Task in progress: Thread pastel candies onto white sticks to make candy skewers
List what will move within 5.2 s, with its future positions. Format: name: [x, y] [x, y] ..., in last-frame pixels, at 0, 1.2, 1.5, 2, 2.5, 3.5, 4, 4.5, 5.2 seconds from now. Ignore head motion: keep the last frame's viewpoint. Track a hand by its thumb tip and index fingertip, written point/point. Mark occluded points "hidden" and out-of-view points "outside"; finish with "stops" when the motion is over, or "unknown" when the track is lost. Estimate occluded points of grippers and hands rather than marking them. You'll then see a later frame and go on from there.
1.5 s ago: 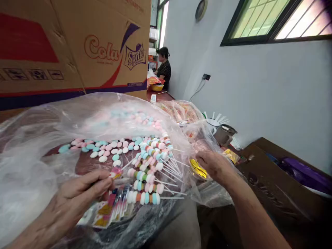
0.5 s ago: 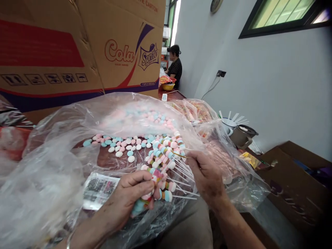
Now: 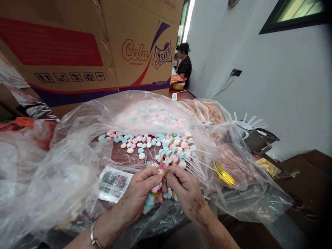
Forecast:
wrapped pastel candy skewer: [152, 196] [144, 201] [147, 203] [152, 185] [156, 169] [117, 171] hidden hidden hidden
gold twist tie: [164, 172] hidden hidden [164, 164] [158, 157] hidden hidden hidden hidden
clear printed candy wrapper: hidden hidden hidden hidden hidden hidden [119, 188] [120, 187] [131, 190]
left hand: [165, 175]/[161, 184] [167, 195]/[167, 194] [160, 195]/[164, 196] [158, 173]/[165, 172] [153, 169]/[153, 173] [118, 180]/[124, 163] unknown
right hand: [165, 174]/[164, 183] [163, 188]/[162, 187] [162, 187]/[162, 189] [170, 170]/[163, 173] [165, 157]/[161, 163] [113, 190]/[117, 199] [139, 182]/[137, 180] [139, 177]/[132, 172] [139, 170]/[136, 176]

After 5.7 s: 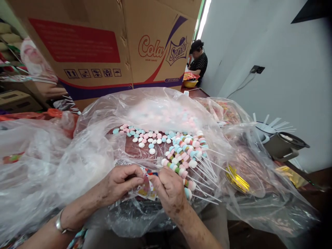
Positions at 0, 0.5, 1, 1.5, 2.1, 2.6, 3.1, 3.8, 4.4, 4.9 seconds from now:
clear printed candy wrapper: [145, 183] [150, 183] [147, 182] [141, 179] [146, 182] [147, 191] [149, 198] [141, 189] [139, 193] [138, 192]
pastel candy skewer with green center: hidden [176, 168] [176, 168] [181, 167] [175, 181] [166, 186] [158, 193] [164, 183] [160, 185] [153, 187]
left hand: [145, 180]/[141, 187] [149, 181]/[146, 190] [145, 181]/[146, 190] [141, 174]/[137, 186] [146, 183]/[144, 190] [161, 203]/[159, 195] [167, 214]/[171, 189] [144, 214]/[152, 200] [146, 219]/[159, 195] [152, 219]/[155, 186]
right hand: [154, 174]/[161, 192] [160, 175]/[166, 193] [196, 178]/[191, 178] [210, 178]/[204, 175] [200, 181]/[193, 183] [188, 180]/[182, 185] [175, 185]/[177, 197] [184, 178]/[179, 182] [181, 176]/[180, 184] [174, 179]/[174, 188]

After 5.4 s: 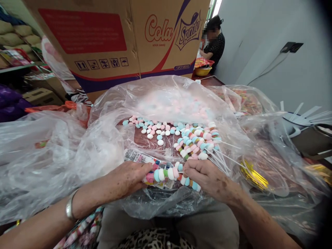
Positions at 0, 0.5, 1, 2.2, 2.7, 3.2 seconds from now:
clear printed candy wrapper: [146, 178] [145, 177] hidden [156, 180] [159, 174] [148, 197]
pastel candy skewer with green center: [165, 174] [161, 176] [154, 179] [154, 182] [158, 177] [149, 196]
right hand: [183, 170]/[192, 181] [183, 173]/[186, 185] [168, 173]/[170, 182] [174, 166]/[174, 174] [162, 167]/[167, 169] [165, 171]/[161, 170]

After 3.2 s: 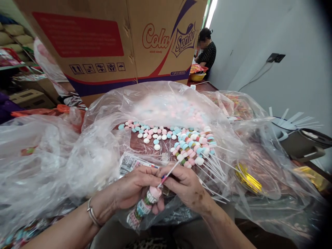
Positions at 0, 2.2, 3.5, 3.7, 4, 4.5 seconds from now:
clear printed candy wrapper: [144, 206] [172, 187] [169, 187] [160, 188] [154, 193] [178, 167]
pastel candy skewer with green center: [145, 205] [171, 187] [169, 187] [160, 188] [154, 193] [178, 170]
gold twist tie: hidden [247, 173] [179, 164] [176, 167] hidden hidden
left hand: [165, 181]/[167, 187] [186, 184]/[174, 188] [183, 164]/[176, 170] [181, 178]/[180, 178] [174, 191]/[177, 196] [184, 172]/[186, 169]
right hand: [162, 178]/[158, 177] [255, 172]/[251, 177] [186, 170]/[177, 174] [182, 181]/[175, 178] [176, 191]/[177, 191] [190, 143]/[185, 148]

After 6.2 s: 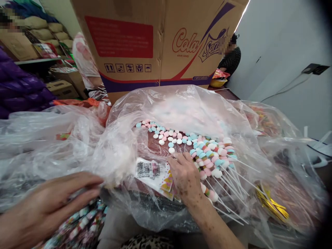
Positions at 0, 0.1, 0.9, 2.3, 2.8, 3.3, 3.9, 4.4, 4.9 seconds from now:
clear printed candy wrapper: [152, 171] [152, 170] [178, 185] [171, 183] [172, 186] [170, 188] [170, 194] [165, 218] [162, 218]
pastel candy skewer with orange slices: hidden hidden hidden [210, 197] [213, 196] [209, 196] [199, 195] [186, 217] [178, 220]
right hand: [175, 161]/[167, 166] [175, 161]/[167, 165] [191, 178]/[192, 196] [245, 218]/[235, 215] [254, 216]/[243, 210] [247, 213]/[236, 209] [232, 204]/[221, 202] [216, 214]/[211, 224] [204, 213]/[206, 231]

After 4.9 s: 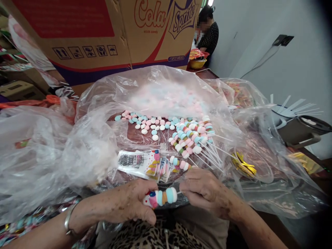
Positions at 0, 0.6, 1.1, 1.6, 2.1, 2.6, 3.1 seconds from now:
clear printed candy wrapper: [146, 201] [146, 192] [157, 187] [156, 184] [151, 195] [152, 183] [143, 193]
pastel candy skewer with orange slices: [160, 198] [158, 191] [158, 188] [155, 185] [148, 198] [150, 186] [143, 193]
left hand: [160, 228]/[153, 209] [154, 209]/[152, 196] [166, 205]/[165, 185] [167, 194]/[165, 192] [165, 173]/[159, 189] [166, 166]/[163, 176] [166, 173]/[166, 182]
right hand: [184, 187]/[186, 200] [184, 185]/[185, 197] [167, 182]/[170, 191] [167, 177]/[168, 179] [171, 167]/[174, 177] [162, 168]/[168, 176] [167, 171]/[163, 172]

